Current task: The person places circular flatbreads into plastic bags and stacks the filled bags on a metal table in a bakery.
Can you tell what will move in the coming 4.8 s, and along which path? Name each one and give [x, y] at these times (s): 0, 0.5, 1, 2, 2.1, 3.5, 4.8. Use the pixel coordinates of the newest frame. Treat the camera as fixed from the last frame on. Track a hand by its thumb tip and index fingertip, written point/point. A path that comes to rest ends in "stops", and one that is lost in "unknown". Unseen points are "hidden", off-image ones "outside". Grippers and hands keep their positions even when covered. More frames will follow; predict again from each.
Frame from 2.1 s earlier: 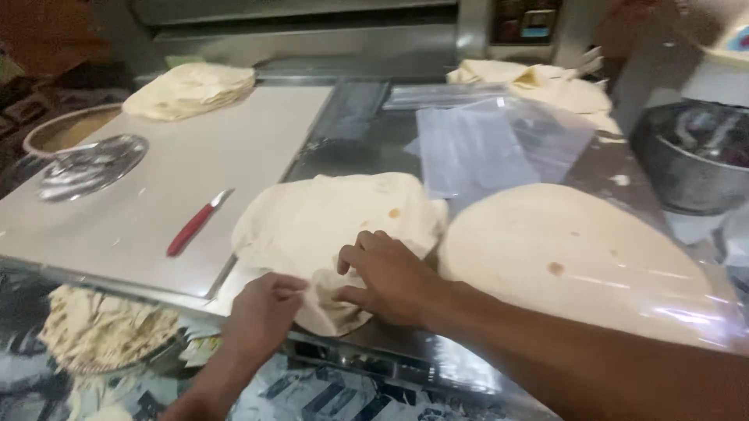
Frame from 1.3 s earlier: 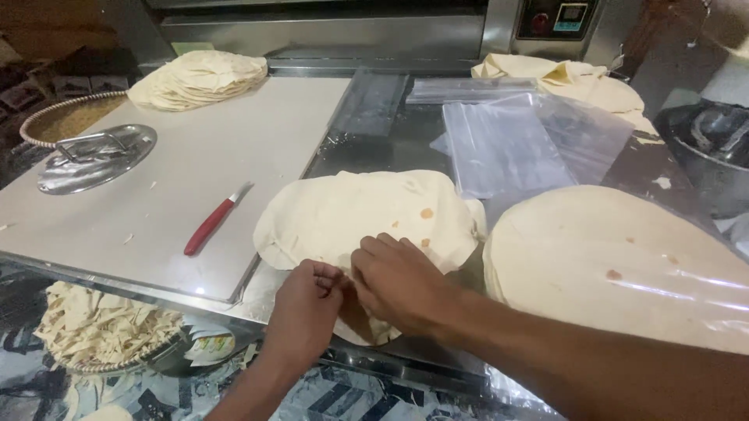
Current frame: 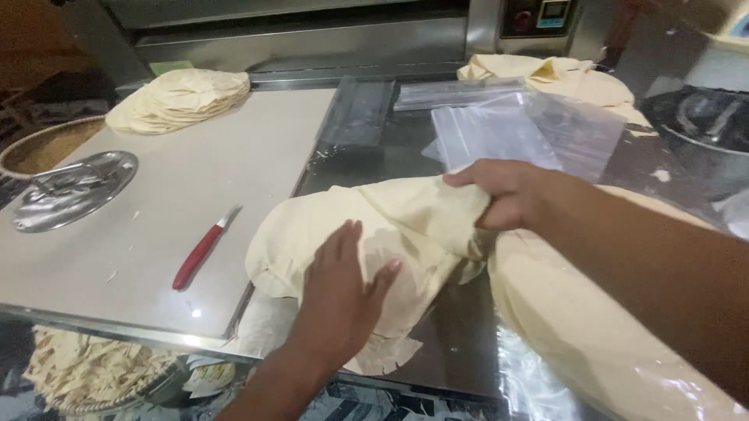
pale round flatbread: [415, 228] [615, 78] outside [676, 310] [670, 315] [647, 301] [615, 297]
left hand: [389, 266]/[346, 228] [450, 292]/[413, 251] [573, 226]/[659, 304] [570, 331]/[515, 314] [572, 338]/[518, 324] [532, 286]/[498, 290] [513, 301]/[493, 322]
right hand: [444, 178]/[433, 190] [716, 1]/outside outside outside outside outside outside

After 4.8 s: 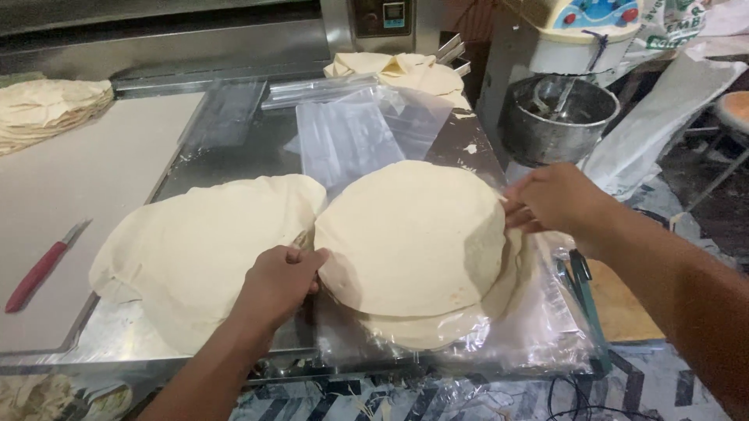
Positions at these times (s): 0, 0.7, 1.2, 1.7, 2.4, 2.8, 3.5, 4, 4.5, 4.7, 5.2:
pale round flatbread: [410, 239] [426, 244] [413, 204] [264, 169] [87, 163] [110, 148] [106, 140] [50, 136] outside outside [8, 185]
left hand: [325, 254]/[316, 276] [348, 223]/[338, 246] [319, 150]/[327, 160] [152, 167]/[183, 175] outside outside outside outside outside outside outside
right hand: [509, 191]/[505, 203] [478, 256]/[510, 284] [457, 166]/[438, 188] [313, 118]/[315, 120] [83, 119]/[110, 130] [106, 106]/[136, 119] [98, 102]/[123, 115] [35, 108]/[56, 111] outside outside outside

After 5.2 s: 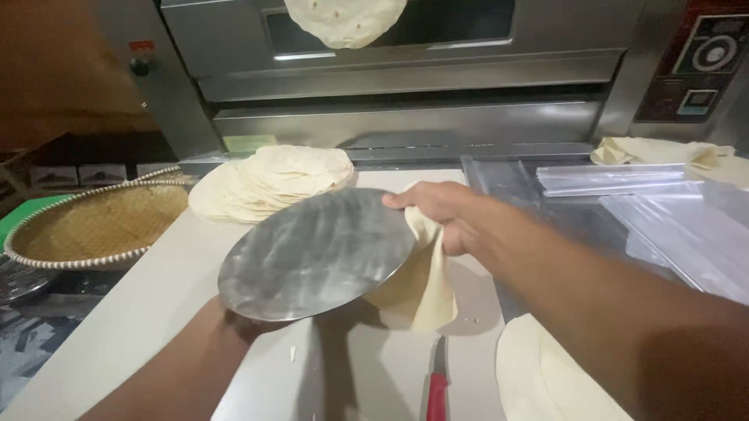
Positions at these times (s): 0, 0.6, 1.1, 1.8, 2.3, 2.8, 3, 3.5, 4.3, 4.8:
pale round flatbread: [424, 275] [423, 272] [437, 257] [441, 194] [278, 190] [326, 308] [327, 304] [328, 307] [337, 256] [337, 256]
round metal plate with handle: [318, 254] [315, 267] [326, 277] [318, 308] [336, 336] hidden hidden hidden hidden hidden
left hand: [277, 246]/[301, 232] [244, 246]/[275, 253] [268, 281]/[278, 292] [271, 340]/[266, 377] [227, 288]/[249, 334] [249, 283]/[248, 290] [252, 288]/[234, 292] [242, 293]/[232, 303] [334, 316]/[334, 301] outside
right hand: [383, 200]/[380, 217] [361, 202]/[375, 206] [356, 209]/[374, 208] [365, 126]/[396, 148] [218, 73]/[254, 126] [362, 240]/[378, 232] [363, 236]/[385, 229] [356, 228]/[384, 231] [541, 292]/[518, 325] outside

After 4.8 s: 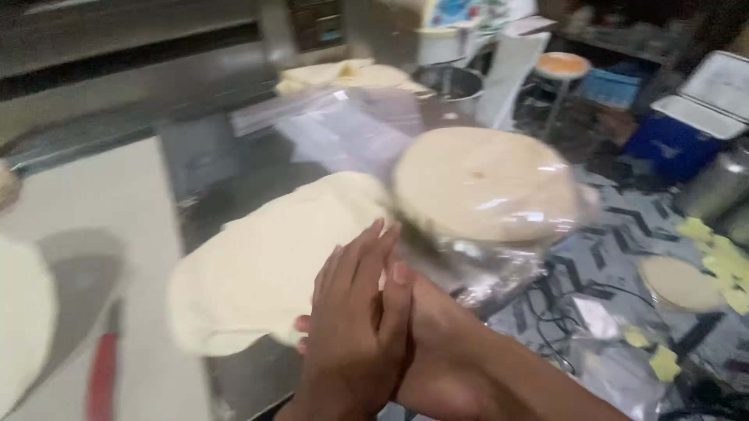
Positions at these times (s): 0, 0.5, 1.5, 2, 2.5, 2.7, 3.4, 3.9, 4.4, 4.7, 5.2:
round flatbread with brown spots: [281, 263] [281, 263] [281, 263] [281, 263] [354, 235] [354, 226] [420, 97] [494, 107] [485, 178] [480, 183] [478, 197]
left hand: [403, 272]/[397, 232] [498, 231]/[484, 220] [286, 269]/[248, 282] [249, 272]/[244, 287] [409, 178]/[392, 180] [410, 199]/[394, 201] [387, 172]/[422, 182] [446, 117]/[424, 130] [440, 198]/[433, 216] [439, 211]/[433, 228] [458, 164]/[422, 150]
right hand: [408, 263]/[365, 281] [670, 247]/[634, 248] [465, 165]/[465, 174] [454, 186]/[459, 185] [404, 155]/[400, 186] [371, 186]/[362, 204] [451, 20]/[425, 48] [562, 53]/[536, 81] [535, 150]/[538, 162] [532, 158]/[533, 166] [472, 158]/[456, 144]

